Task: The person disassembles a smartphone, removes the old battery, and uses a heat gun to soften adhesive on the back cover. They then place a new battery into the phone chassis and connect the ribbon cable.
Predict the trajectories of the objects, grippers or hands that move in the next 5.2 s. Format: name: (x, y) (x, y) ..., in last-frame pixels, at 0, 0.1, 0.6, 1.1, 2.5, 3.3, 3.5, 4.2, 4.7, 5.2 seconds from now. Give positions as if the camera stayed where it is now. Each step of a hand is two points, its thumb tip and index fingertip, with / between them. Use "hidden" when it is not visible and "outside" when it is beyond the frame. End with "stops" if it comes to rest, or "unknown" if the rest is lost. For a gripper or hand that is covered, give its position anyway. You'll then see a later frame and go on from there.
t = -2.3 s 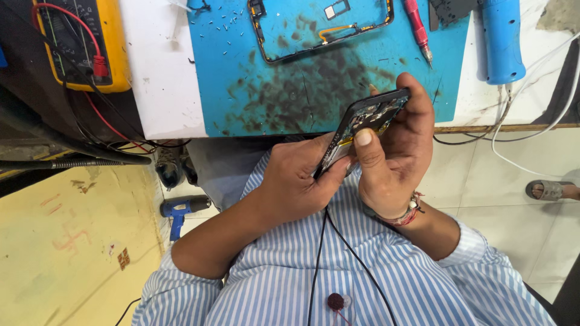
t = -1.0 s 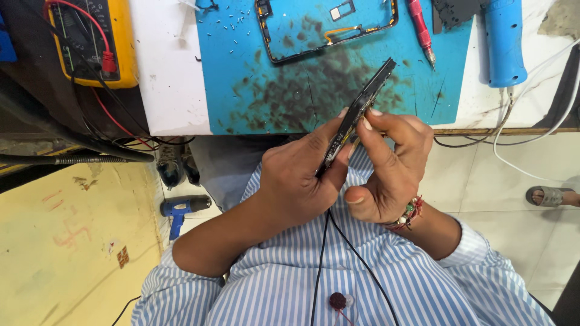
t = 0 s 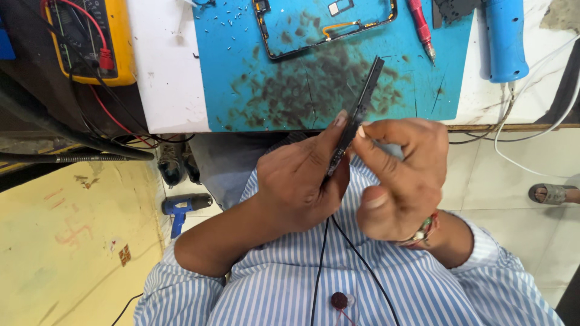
phone chassis with battery: (355, 118) (346, 110) (320, 97) (359, 147) (361, 193) (339, 157) (338, 158) (343, 170) (342, 177) (337, 189)
clear plastic sheet: hidden hidden (278, 121) (356, 192) hidden hidden hidden (377, 210) (375, 213) hidden
left hand: (343, 153)/(340, 114) (339, 151)/(333, 111) (327, 137)/(327, 108) (292, 143)/(278, 113) (321, 195)/(337, 200) (324, 177)/(335, 171) (320, 169)/(320, 145) (312, 170)/(317, 161) (313, 178)/(320, 165) (336, 210)/(340, 197)
right hand: (369, 188)/(359, 135) (329, 181)/(345, 127) (360, 125)/(353, 87) (386, 131)/(360, 87) (369, 164)/(332, 143) (357, 149)/(357, 131) (374, 153)/(361, 141) (366, 157)/(364, 154) (367, 163)/(362, 157) (351, 174)/(353, 161)

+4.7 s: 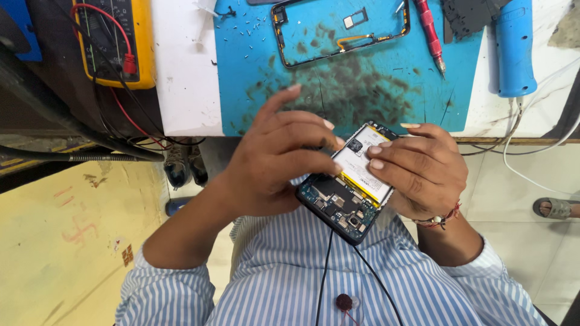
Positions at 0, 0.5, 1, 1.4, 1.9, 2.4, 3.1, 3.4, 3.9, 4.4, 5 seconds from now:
phone chassis with battery: (353, 181) (348, 193) (345, 145) (351, 159) (354, 169) (355, 168) (356, 163) stops
black display panel with yellow backing: hidden hidden (323, 142) (330, 157) (336, 168) (337, 168) (336, 165) stops
left hand: (325, 181)/(334, 169) (347, 213)/(352, 201) (335, 154)/(329, 129) (335, 164)/(333, 140) (336, 169)/(338, 147) (339, 167)/(337, 152) (340, 161)/(340, 150) (340, 159)/(339, 147) stops
right hand: (378, 169)/(373, 162) (362, 179)/(365, 166) (366, 165)/(364, 146) (373, 164)/(364, 157) (372, 177)/(366, 172) (370, 176)/(366, 171) (369, 170)/(364, 165) stops

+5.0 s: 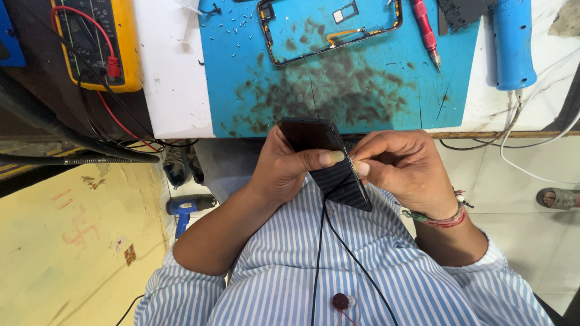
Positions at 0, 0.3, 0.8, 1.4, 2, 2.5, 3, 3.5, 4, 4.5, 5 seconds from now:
phone chassis with battery: (348, 161) (348, 161) (349, 162) (330, 134) (359, 93) (359, 94) (357, 97) (359, 96) (352, 103) stops
black display panel with yellow backing: (326, 163) (326, 163) (327, 163) (328, 134) (359, 93) (359, 94) (357, 97) (359, 96) (350, 103) (353, 103) (345, 112)
clear plastic sheet: hidden hidden hidden hidden (314, 93) (396, 97) (317, 93) (398, 107) (383, 114) (367, 121) (350, 129)
left hand: (330, 159)/(329, 145) (330, 159)/(329, 145) (331, 159)/(331, 144) (295, 107)/(317, 96) (280, 117)/(332, 93) (275, 121)/(334, 95) (282, 119)/(335, 95) (302, 126)/(332, 96) (353, 160)/(306, 81) (354, 158)/(303, 82) (379, 149)/(319, 61)
right hand: (361, 167)/(356, 162) (361, 166)/(357, 162) (362, 166)/(357, 162) (354, 160)/(352, 137) (369, 126)/(369, 108) (378, 117)/(370, 106) (383, 120)/(372, 108) (381, 131)/(375, 113) (356, 153)/(371, 136) (361, 145)/(375, 127) (347, 143)/(362, 135)

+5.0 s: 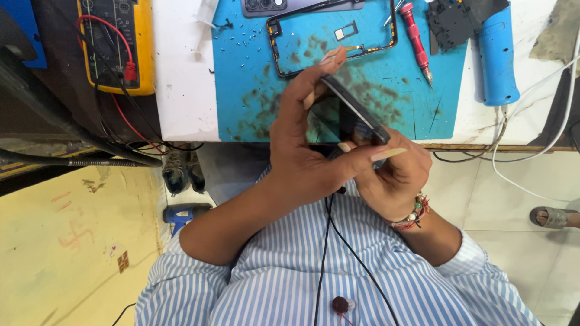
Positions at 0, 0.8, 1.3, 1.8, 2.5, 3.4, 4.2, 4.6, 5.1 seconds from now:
phone chassis with battery: (357, 110) (367, 115) (370, 107) (373, 117) (386, 116) (384, 110) (391, 100) (382, 103) (382, 103)
black display panel with yellow backing: (349, 116) (357, 116) (358, 111) (361, 118) (359, 120) (338, 110) (290, 116) (274, 119) (270, 121)
clear plastic sheet: (353, 132) (368, 137) (372, 132) (371, 137) hidden hidden (292, 133) (276, 132) (275, 134)
left hand: (381, 151)/(327, 67) (387, 150)/(345, 77) (389, 143)/(340, 74) (398, 147)/(348, 78) (402, 150)/(356, 74) (352, 152)/(346, 54) (281, 165)/(251, 91) (262, 169)/(231, 91) (262, 171)/(237, 96)
right hand: (349, 147)/(363, 139) (402, 157)/(419, 148) (372, 183)/(404, 144) (383, 177)/(409, 153) (371, 184)/(384, 164) (413, 138)/(431, 112) (458, 119)/(464, 98) (481, 181)/(459, 97) (299, 155)/(295, 143)

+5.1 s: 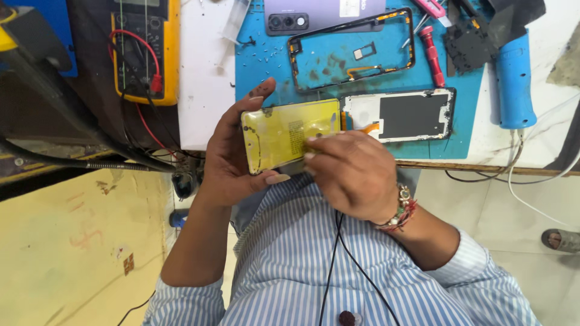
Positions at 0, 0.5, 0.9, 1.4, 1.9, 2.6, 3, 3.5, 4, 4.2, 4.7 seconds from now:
phone chassis with battery: (399, 116) (399, 116) (393, 118) (392, 119) (400, 125) (309, 135) (291, 134) (293, 137) (300, 140) (302, 144) (302, 134)
black display panel with yellow backing: (292, 134) (284, 136) (279, 131) (282, 130) (245, 120) stops
clear plastic sheet: (292, 145) (435, 42) (431, 23) hidden hidden hidden hidden hidden hidden hidden hidden
left hand: (278, 180)/(258, 107) (273, 178)/(249, 105) (253, 162)/(235, 99) (230, 134)/(218, 101) (219, 126)/(199, 102) (327, 170)/(311, 91) (312, 170)/(286, 99) (314, 168)/(292, 100) (323, 169)/(304, 102) (324, 170)/(301, 100) (324, 168)/(298, 102)
right hand: (314, 166)/(312, 154) (457, 45)/(459, 24) (433, 97)/(450, 73) (392, 146)/(437, 90) (413, 159)/(453, 98) (389, 145)/(412, 100) (360, 143)/(362, 121) (303, 140)/(300, 122) (305, 140)/(309, 125) (304, 132)/(316, 119) (375, 134)/(359, 118)

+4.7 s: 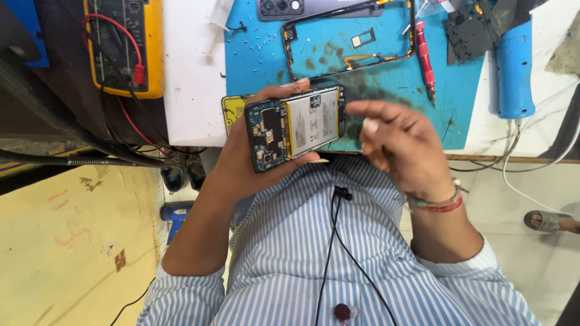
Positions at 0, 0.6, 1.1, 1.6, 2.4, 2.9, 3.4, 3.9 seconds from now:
phone chassis with battery: (295, 126) (297, 130) (292, 128) (276, 131) (275, 132) (283, 127) (315, 123) (282, 126)
left hand: (318, 161)/(291, 92) (322, 162)/(298, 98) (318, 161)/(286, 91) (302, 166)/(257, 102) (297, 166)/(256, 96) (293, 167)/(239, 93) (315, 164)/(281, 75) (279, 156)/(263, 91)
right hand: (371, 124)/(353, 108) (370, 110)/(346, 113) (368, 120)/(348, 112) (376, 129)/(384, 118) (307, 153)/(292, 84) (322, 150)/(305, 81) (336, 146)/(337, 78) (303, 149)/(299, 82)

